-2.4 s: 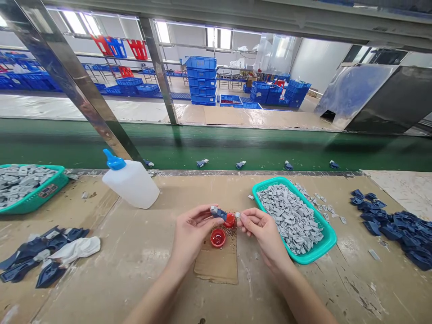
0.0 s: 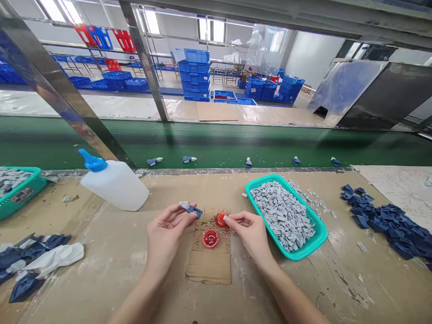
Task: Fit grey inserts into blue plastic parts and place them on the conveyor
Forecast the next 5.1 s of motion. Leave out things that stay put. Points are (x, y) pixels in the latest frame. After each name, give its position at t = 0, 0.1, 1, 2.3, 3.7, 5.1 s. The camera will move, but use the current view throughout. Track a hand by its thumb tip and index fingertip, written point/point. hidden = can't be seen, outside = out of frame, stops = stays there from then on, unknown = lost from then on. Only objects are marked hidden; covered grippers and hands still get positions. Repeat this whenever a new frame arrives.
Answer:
blue plastic part: (192, 210) (191, 210) (209, 226) (220, 157) (174, 156) (174, 156)
blue plastic part: (248, 163) (248, 163) (248, 163) hidden (211, 216) (209, 158)
blue plastic part: (297, 161) (297, 161) (297, 161) (297, 161) (297, 161) (229, 156)
small grey insert: (225, 217) (225, 216) (221, 225) hidden hidden hidden
left hand: (195, 212)/(189, 203) (196, 214)/(189, 204) (216, 229)/(210, 219) (221, 157)/(217, 155) (217, 225)/(208, 214) (235, 158)/(232, 152)
right hand: (227, 217)/(226, 221) (226, 217)/(227, 220) (223, 226)/(224, 229) (275, 201)/(273, 205) (223, 223)/(224, 226) (278, 200)/(275, 204)

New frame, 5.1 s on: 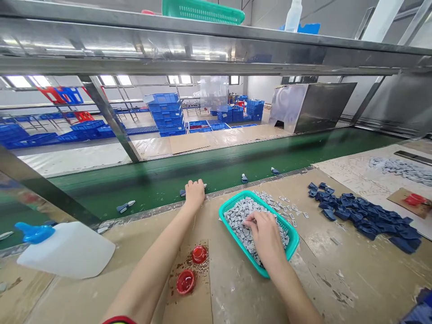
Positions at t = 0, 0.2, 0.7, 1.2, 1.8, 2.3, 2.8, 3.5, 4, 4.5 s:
blue plastic part: (205, 185) (205, 192) (172, 260) (175, 267) (182, 274) (190, 235) (194, 186) (180, 191) (158, 199) (158, 199)
blue plastic part: (275, 171) (275, 171) (275, 171) (275, 171) (275, 171) (275, 171) (275, 171) (198, 188) (160, 247) (174, 261)
small grey insert: hidden hidden (199, 255) (199, 255) (191, 277) hidden hidden hidden hidden hidden
small grey insert: hidden hidden hidden hidden hidden hidden hidden (220, 236) (199, 256) (197, 254)
left hand: (209, 186)/(206, 180) (205, 196)/(207, 190) (176, 276)/(168, 261) (178, 273)/(169, 265) (189, 284)/(184, 278) (193, 246)/(191, 230) (196, 191)/(195, 185) (203, 186)/(200, 182) (174, 251)/(168, 240) (183, 266)/(174, 259)
right hand: (249, 220)/(247, 225) (241, 223)/(239, 226) (199, 257)/(203, 259) (201, 256)/(203, 259) (190, 278)/(202, 271) (231, 236)/(229, 235) (244, 228)/(243, 231) (223, 237)/(219, 231) (200, 254)/(202, 257) (199, 254)/(202, 258)

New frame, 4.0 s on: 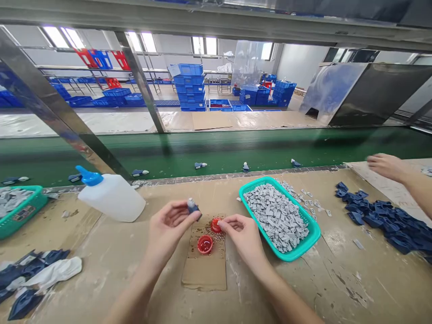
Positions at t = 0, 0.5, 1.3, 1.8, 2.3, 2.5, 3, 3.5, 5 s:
blue plastic part: (193, 207) (200, 222) (214, 226) (208, 166) (193, 168) stops
blue plastic part: (246, 167) (246, 167) (246, 167) (246, 167) (224, 165) (209, 186) (187, 226) (204, 233) (192, 169)
small grey insert: hidden hidden hidden hidden (242, 221) (227, 225) (217, 221) (208, 234) hidden
left hand: (199, 214)/(193, 204) (205, 228)/(197, 221) (218, 235)/(217, 222) (212, 167)/(214, 162) (219, 170)/(220, 167) (206, 194)/(205, 187) (190, 231)/(183, 222) (203, 239)/(199, 231) (234, 164)/(229, 160)
right hand: (221, 222)/(221, 225) (221, 222)/(222, 225) (246, 213)/(245, 214) (271, 209)/(266, 210) (246, 217)/(242, 222) (229, 222)/(228, 227) (218, 220)/(220, 224) (210, 232)/(213, 236) (267, 208)/(261, 207)

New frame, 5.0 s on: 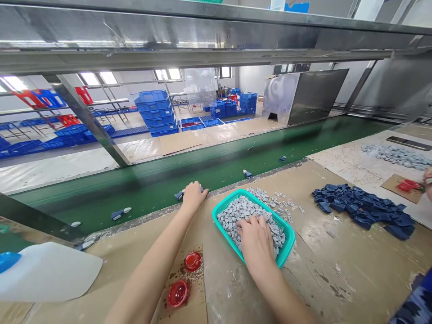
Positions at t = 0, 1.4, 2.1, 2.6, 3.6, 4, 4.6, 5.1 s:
blue plastic part: hidden outside outside outside (187, 189) (175, 196) (104, 229) outside
blue plastic part: (248, 174) (248, 174) (248, 174) (248, 174) (248, 174) (248, 174) (179, 196) outside
small grey insert: hidden (190, 268) (174, 302) hidden hidden hidden hidden hidden
small grey insert: hidden hidden hidden hidden hidden (218, 239) (197, 265) (191, 266)
left hand: (207, 186)/(202, 183) (164, 303)/(155, 291) (172, 310)/(163, 303) (180, 323)/(178, 304) (190, 191)/(191, 186) (179, 192)/(179, 191) (190, 190)/(187, 187) (148, 285)/(143, 270)
right hand: (244, 228)/(238, 228) (189, 266)/(198, 262) (173, 299)/(185, 286) (176, 314)/(183, 299) (249, 223)/(247, 227) (222, 239)/(222, 243) (199, 265)/(201, 266) (190, 266)/(196, 267)

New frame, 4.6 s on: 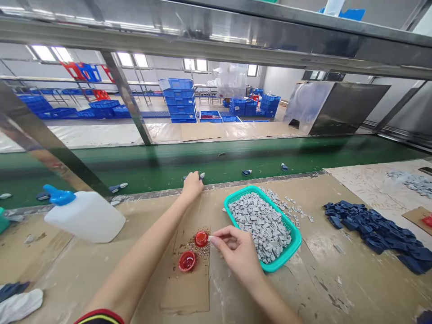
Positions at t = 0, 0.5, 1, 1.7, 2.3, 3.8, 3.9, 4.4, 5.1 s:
blue plastic part: (138, 189) outside outside outside outside outside outside outside hidden
blue plastic part: (201, 176) (136, 247) (148, 270) (174, 283) (197, 182) (97, 199) (97, 199) (97, 199) hidden
blue plastic part: (247, 172) (247, 172) (247, 172) (247, 172) (247, 172) (170, 252) (175, 251) (186, 261) (188, 196)
small grey insert: (210, 238) (201, 239) (196, 247) hidden hidden hidden hidden hidden hidden
small grey insert: hidden hidden hidden hidden hidden (198, 243) (193, 248) (188, 268) hidden
left hand: (206, 175)/(203, 172) (170, 241)/(166, 230) (184, 258)/(177, 249) (198, 272)/(195, 247) (197, 185)/(197, 180) (170, 258)/(171, 248) (173, 259)/(173, 249) (182, 268)/(185, 255) (194, 202)/(197, 192)
right hand: (212, 238)/(212, 240) (202, 238)/(205, 241) (198, 248)/(200, 251) (194, 260)/(199, 258) (255, 217)/(252, 216) (199, 245)/(202, 247) (196, 250)/(199, 253) (184, 269)/(195, 263) (256, 228)/(257, 227)

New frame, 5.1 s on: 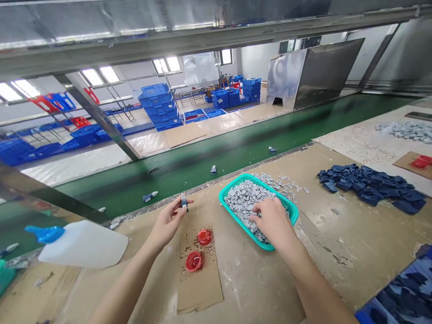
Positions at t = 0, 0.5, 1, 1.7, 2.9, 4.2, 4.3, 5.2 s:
blue plastic part: (184, 202) (156, 203) (123, 205) stops
blue plastic part: (213, 170) (213, 170) (200, 177) (144, 258) (166, 260) (180, 191) (187, 179) (178, 185)
blue plastic part: (272, 149) (272, 149) (272, 149) (272, 149) (272, 149) (272, 149) (272, 149) (183, 194)
small grey insert: hidden (235, 218) (219, 237) (205, 238) (190, 251) hidden hidden hidden
left hand: (187, 206)/(190, 195) (199, 169)/(195, 164) (203, 181)/(201, 174) (157, 252)/(162, 241) (176, 258)/(180, 249) (187, 196)/(182, 180) (190, 185)/(189, 172) (193, 199)/(193, 188)
right hand: (254, 215)/(254, 213) (238, 220)/(228, 208) (215, 240)/(221, 239) (205, 236)/(210, 239) (192, 249)/(198, 253) (250, 208)/(249, 206) (250, 208)/(247, 206) (214, 234)/(210, 240)

